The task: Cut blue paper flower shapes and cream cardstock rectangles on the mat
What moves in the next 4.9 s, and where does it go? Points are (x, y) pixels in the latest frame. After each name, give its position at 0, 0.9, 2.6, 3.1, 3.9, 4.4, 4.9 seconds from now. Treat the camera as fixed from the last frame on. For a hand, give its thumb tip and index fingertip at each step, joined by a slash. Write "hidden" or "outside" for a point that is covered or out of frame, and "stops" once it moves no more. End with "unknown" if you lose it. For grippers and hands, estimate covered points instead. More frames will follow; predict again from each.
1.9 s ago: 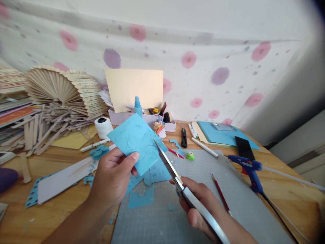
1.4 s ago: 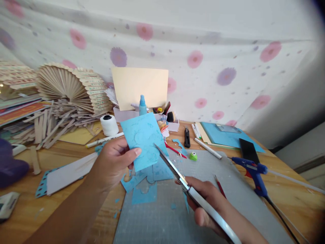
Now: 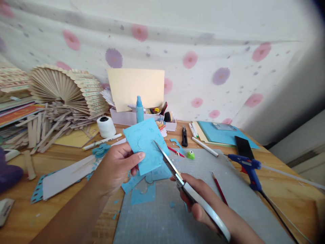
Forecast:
blue paper rectangle: (146, 145) (153, 150) (154, 156) (154, 155) (158, 151) (191, 200) (215, 212)
large silver scissors: (181, 182) (178, 178) (174, 184) (176, 183) (215, 175) (241, 192) (248, 195)
blue paper flower template: (147, 139) (161, 151) (166, 165) (166, 163) (166, 160) (192, 210) (213, 222)
left hand: (146, 156)/(141, 159) (157, 160)/(153, 167) (161, 167)/(160, 178) (159, 167)/(158, 173) (161, 160)/(156, 166) (190, 200)/(178, 211) (201, 210)/(195, 212)
right hand: (195, 216)/(172, 181) (195, 217)/(169, 175) (189, 212)/(158, 174) (191, 211)/(163, 186) (214, 187)/(213, 168) (252, 208)/(253, 190) (226, 204)/(218, 189)

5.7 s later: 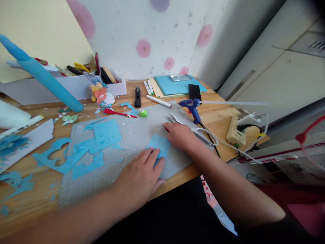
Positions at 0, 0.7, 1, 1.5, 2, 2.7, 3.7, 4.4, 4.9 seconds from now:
blue paper rectangle: (156, 149) (155, 151) (155, 151) (146, 153) (150, 152) (150, 152) (150, 152) (152, 153) (151, 160)
red pencil: (167, 129) (171, 144) (174, 141) (169, 145) (179, 140) (175, 144) (177, 146) (182, 156) (178, 160)
blue paper flower template: hidden hidden hidden (157, 151) (158, 152) (158, 152) (158, 152) (158, 153) (154, 158)
left hand: (161, 180)/(163, 161) (151, 172)/(161, 167) (152, 174)/(159, 163) (151, 176)/(156, 164) (149, 169)/(155, 161) (151, 170)/(157, 159) (150, 169)/(156, 161) (150, 166)/(155, 161) (141, 159)/(152, 158)
right hand: (171, 132)/(164, 127) (172, 147)/(168, 148) (174, 148)/(166, 144) (170, 158)/(163, 151) (172, 137)/(165, 139) (167, 143)/(172, 147) (170, 144)/(175, 149) (174, 152)/(178, 158) (169, 156)/(173, 162)

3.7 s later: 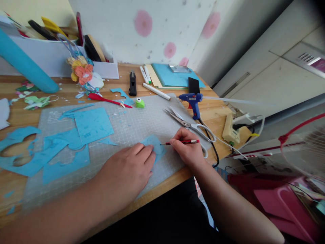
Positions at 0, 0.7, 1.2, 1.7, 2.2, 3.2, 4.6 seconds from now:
blue paper rectangle: (151, 148) (151, 150) (150, 157) (149, 157) (151, 157) (150, 157) (148, 158)
red pencil: (181, 142) (186, 153) (182, 158) (179, 159) (186, 155) (177, 166) (169, 167)
blue paper flower template: (158, 148) (157, 149) (152, 154) (152, 154) (157, 150) stops
left hand: (147, 167)/(153, 158) (148, 164)/(153, 158) (138, 156)/(150, 155) (140, 156)/(151, 158) (136, 158)/(149, 161) (135, 158)/(147, 163) (137, 154)/(149, 161)
right hand: (172, 140)/(177, 145) (176, 149)/(180, 155) (171, 153)/(176, 160) (168, 154)/(173, 162) (176, 150)/(180, 158) (165, 161)/(170, 170) (157, 162)/(163, 171)

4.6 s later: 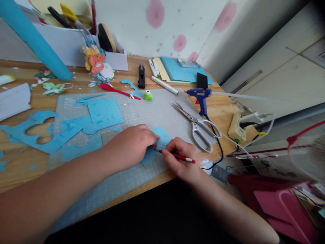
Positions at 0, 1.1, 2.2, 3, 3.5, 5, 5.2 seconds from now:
blue paper rectangle: (155, 147) (155, 147) (155, 148) (150, 143) stops
red pencil: (176, 155) (177, 155) (187, 139) (175, 137) (171, 138) (173, 134) (173, 134)
blue paper flower template: (163, 139) (163, 139) (160, 143) (157, 142) (155, 138) stops
left hand: (144, 142)/(155, 150) (146, 141)/(157, 144) (149, 145)/(159, 147) (166, 181)/(169, 160) (166, 174)/(169, 160) (166, 178)/(170, 161) (166, 177)/(170, 161)
right hand: (165, 150)/(170, 158) (164, 150)/(170, 158) (179, 136)/(183, 139) (164, 135)/(170, 139) (160, 137)/(165, 140) (164, 130)/(168, 135) (164, 130)/(169, 135)

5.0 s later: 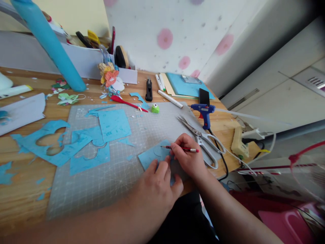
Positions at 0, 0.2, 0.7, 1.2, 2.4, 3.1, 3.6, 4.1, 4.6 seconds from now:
blue paper rectangle: (155, 156) (155, 156) (155, 156) (155, 156) (155, 156) (166, 152) (156, 155) (156, 155) (154, 140)
red pencil: (181, 148) (181, 149) (182, 146) (186, 149) (195, 158) (188, 160) (187, 152) (184, 151) (184, 151)
blue paper flower template: (162, 152) (162, 152) (162, 152) (162, 152) (162, 152) (171, 155) (178, 144) stops
left hand: (173, 196)/(176, 177) (173, 195)/(176, 177) (172, 197)/(176, 177) (172, 199)/(176, 177) (168, 203)/(175, 177) (164, 157)/(168, 157) (155, 166)/(153, 144) (153, 163)/(150, 147) (156, 151)/(149, 152)
right hand: (172, 144)/(176, 150) (173, 144)/(177, 150) (175, 141)/(178, 147) (180, 143)/(183, 149) (190, 152)/(192, 159) (187, 160)/(180, 156) (184, 162)/(182, 151) (182, 162)/(185, 144) (204, 151)/(203, 143)

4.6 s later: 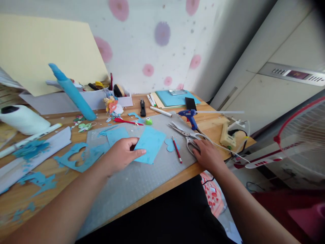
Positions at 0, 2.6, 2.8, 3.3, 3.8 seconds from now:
blue paper rectangle: (149, 145) (97, 132) (98, 133) (97, 135) (93, 135)
large silver scissors: (189, 137) hidden (125, 146) (126, 147) (129, 147)
left hand: (148, 150)/(144, 153) (81, 130)/(84, 141) (81, 131)/(87, 141) (80, 131)/(87, 139) (75, 131)/(78, 143)

